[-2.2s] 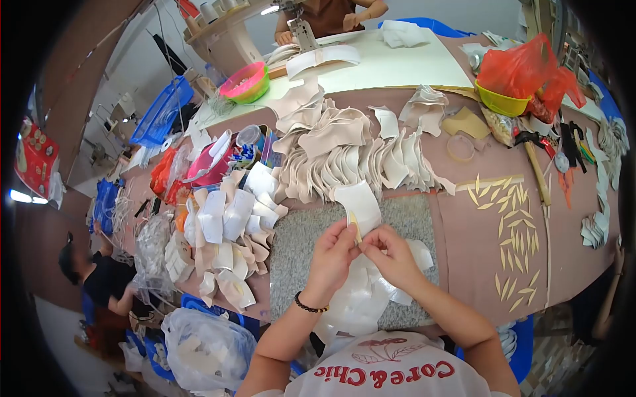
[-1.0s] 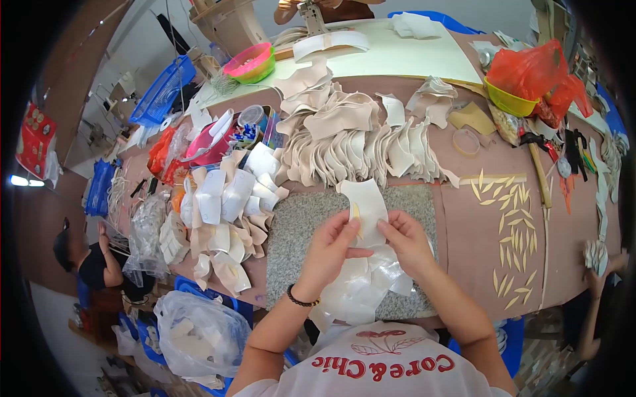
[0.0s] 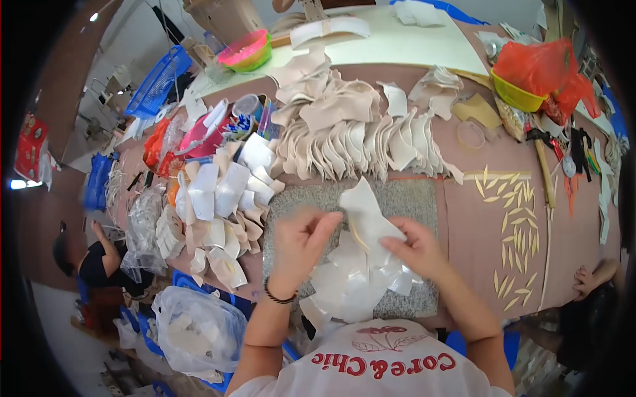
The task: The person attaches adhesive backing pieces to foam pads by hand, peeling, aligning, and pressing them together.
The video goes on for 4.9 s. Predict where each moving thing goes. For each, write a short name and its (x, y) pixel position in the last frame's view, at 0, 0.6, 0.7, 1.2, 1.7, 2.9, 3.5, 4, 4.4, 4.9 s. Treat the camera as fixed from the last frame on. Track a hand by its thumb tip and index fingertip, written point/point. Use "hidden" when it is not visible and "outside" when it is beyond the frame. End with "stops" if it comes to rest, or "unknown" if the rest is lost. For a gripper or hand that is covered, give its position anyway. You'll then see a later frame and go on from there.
beige and white foam pad: (366, 218) (354, 235) (337, 230) (284, 197) (304, 200) (360, 207) (358, 207) (356, 205) stops
yellow leaf-shaped strip: (359, 238) hidden hidden hidden (319, 203) hidden hidden hidden hidden hidden
white adhesive backing sheet: hidden hidden hidden (372, 232) (386, 233) (378, 226) (376, 224) (374, 223) (368, 216) (368, 222)
left hand: (340, 225)/(332, 221) (343, 260)/(331, 249) (317, 250)/(306, 246) (285, 229)/(286, 223) (305, 228)/(313, 235) (356, 231)/(372, 229) (353, 228)/(371, 228) (360, 237)/(372, 233) (354, 228)/(367, 224) (357, 231)/(369, 230)
right hand: (382, 243)/(379, 228) (378, 220)/(368, 220) (359, 237)/(356, 236) (373, 244)/(369, 245) (389, 242)/(387, 222) (382, 244)/(383, 237) (380, 240)/(381, 231) (376, 242)/(380, 233) (374, 244)/(382, 238) (373, 243)/(389, 237)

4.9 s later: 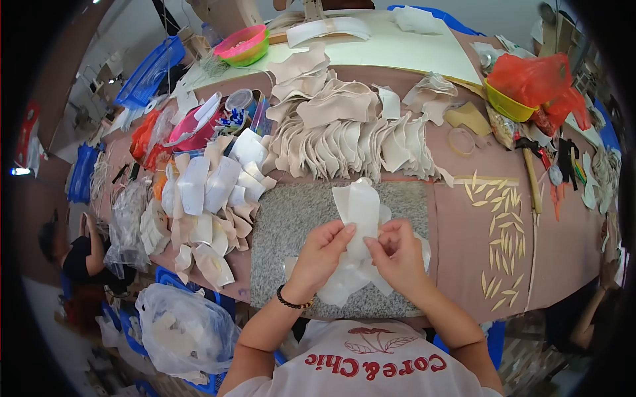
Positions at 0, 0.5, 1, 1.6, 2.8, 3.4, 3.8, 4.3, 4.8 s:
beige and white foam pad: (348, 205) (357, 201) (359, 261) (338, 233) (337, 242) (342, 233) (345, 231) (359, 238) (359, 237)
yellow leaf-shaped strip: hidden hidden hidden (345, 256) hidden hidden hidden hidden (358, 248)
white adhesive backing sheet: (364, 220) (363, 215) (370, 258) (375, 255) (351, 242) (357, 234) (361, 231) (381, 240) (377, 246)
left hand: (353, 229)/(363, 229) (355, 230)/(358, 225) (352, 272)/(358, 257) (317, 242)/(335, 219) (359, 248)/(350, 238) (366, 245)/(362, 234) (370, 245)/(366, 228) (366, 269)/(362, 229) (349, 260)/(355, 229)
right hand: (368, 241)/(383, 236) (383, 237)/(395, 229) (388, 265)/(393, 258) (378, 263)/(370, 257) (372, 266)/(373, 264) (379, 254)/(378, 255) (381, 251)/(386, 255) (379, 249)/(383, 244) (377, 259)/(373, 247)

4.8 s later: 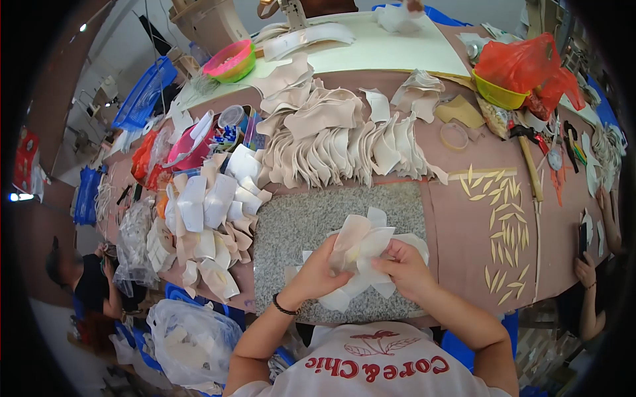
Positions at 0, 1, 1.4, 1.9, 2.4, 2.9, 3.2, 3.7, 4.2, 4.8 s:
beige and white foam pad: (353, 242) (334, 241) (339, 244) (335, 256) (334, 262) (319, 272) (327, 258) (355, 260) (353, 263) (355, 267)
yellow leaf-shaped strip: (353, 253) (351, 255) (350, 255) (354, 269) (357, 273) hidden hidden hidden hidden hidden
white adhesive backing sheet: (372, 250) (358, 246) (364, 250) (365, 258) (363, 263) (340, 274) (345, 263) (363, 258) (359, 261) (363, 266)
left hand: (345, 265)/(348, 235) (350, 260)/(342, 241) (347, 269)/(350, 248) (345, 275)/(356, 250) (350, 277)/(348, 253) (342, 265)/(318, 259) (346, 263)/(317, 236) (350, 260)/(358, 238) (336, 267)/(334, 260) (345, 277)/(351, 260)
right hand: (373, 263)/(368, 251) (359, 260)/(355, 252) (365, 254)/(361, 246) (363, 266)/(356, 261) (369, 263)/(374, 261) (373, 271)/(372, 249) (381, 266)/(374, 245) (375, 263)/(371, 243) (388, 267)/(386, 258) (385, 280)/(374, 262)

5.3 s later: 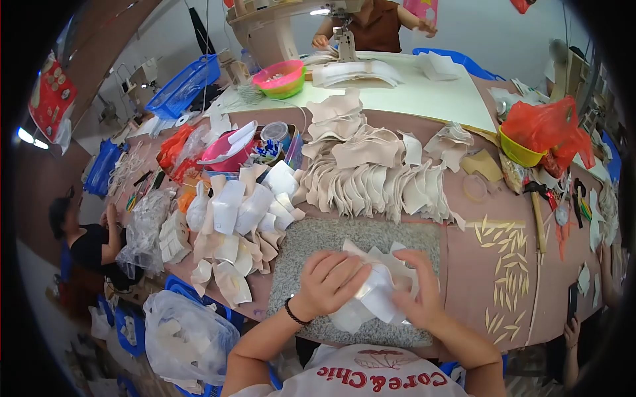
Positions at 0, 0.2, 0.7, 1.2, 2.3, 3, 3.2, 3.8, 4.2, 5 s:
beige and white foam pad: (376, 276) (377, 286) (388, 279) (393, 315) (361, 300) (231, 195) (239, 201) stops
white adhesive backing sheet: (376, 293) (373, 303) (366, 282) (373, 315) (334, 296) (219, 198) (228, 205) stops
beige and white foam pad: (367, 153) (367, 153) (367, 153) (367, 153) (367, 153) (367, 153) (363, 151) (373, 151) (325, 275) (378, 247)
left hand: (352, 280)/(364, 264) (358, 286)/(371, 275) (354, 271)/(341, 249) (371, 338)/(379, 320) (305, 309)/(319, 277) (227, 184)/(223, 176) (337, 196)/(336, 182) (369, 180)/(371, 176) (323, 266)/(326, 259) (373, 270)/(370, 256)
right hand: (383, 294)/(397, 257) (388, 282)/(380, 256) (387, 286)/(383, 259) (389, 338)/(388, 307) (358, 301)/(343, 293) (392, 157)/(394, 146) (382, 139)/(383, 133) (382, 143)/(383, 143) (396, 197)/(396, 186) (489, 320)/(493, 319)

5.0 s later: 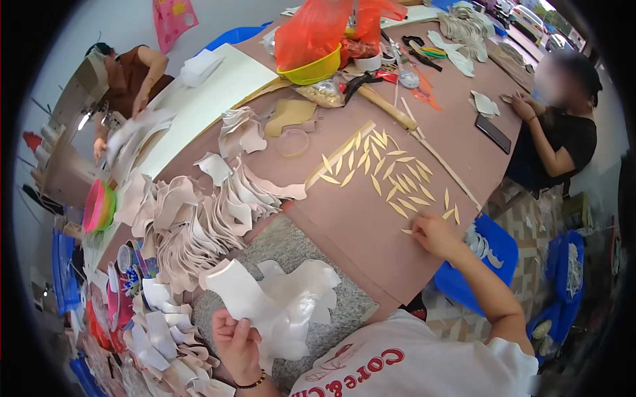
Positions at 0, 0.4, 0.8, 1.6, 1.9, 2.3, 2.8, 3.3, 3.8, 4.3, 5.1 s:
beige and white foam pad: (240, 291) (247, 276) (240, 281) (234, 285) (233, 285) (232, 286) (232, 283) (234, 280) (238, 287) (255, 302) (305, 312)
yellow leaf-shaped strip: (409, 232) (334, 262) (243, 310) (235, 310) (234, 309) (232, 310) (227, 319) (232, 317) (230, 316) (240, 328) (285, 346)
left hand: (243, 322)/(231, 313) (252, 309)/(243, 295) (243, 311)/(249, 298) (239, 311)/(242, 295) (244, 309)/(247, 295) (243, 308)/(245, 299) (237, 308)/(242, 303) (238, 307)/(240, 297) (251, 320)/(243, 296) (257, 333)/(245, 312) (300, 347)/(286, 324)
right hand: (414, 235)/(417, 231) (351, 257)/(350, 255) (262, 302)/(262, 297) (253, 302)/(254, 299) (251, 305)/(254, 300) (252, 309)/(254, 302) (253, 310)/(232, 302) (254, 307)/(234, 298) (256, 313)/(236, 299) (343, 91)/(332, 80) outside

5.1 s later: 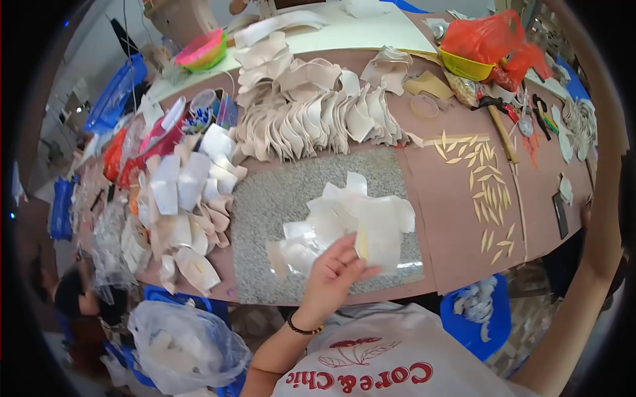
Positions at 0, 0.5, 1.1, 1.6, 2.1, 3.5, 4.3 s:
beige and white foam pad: (379, 233) (313, 239) (383, 231) (312, 261) hidden (230, 228) hidden
yellow leaf-shaped strip: (363, 244) (300, 259) (364, 246) (303, 280) hidden hidden hidden
left hand: (359, 262)/(359, 232) (306, 283)/(296, 247) (354, 249)/(366, 246) (303, 280)/(310, 269) unknown

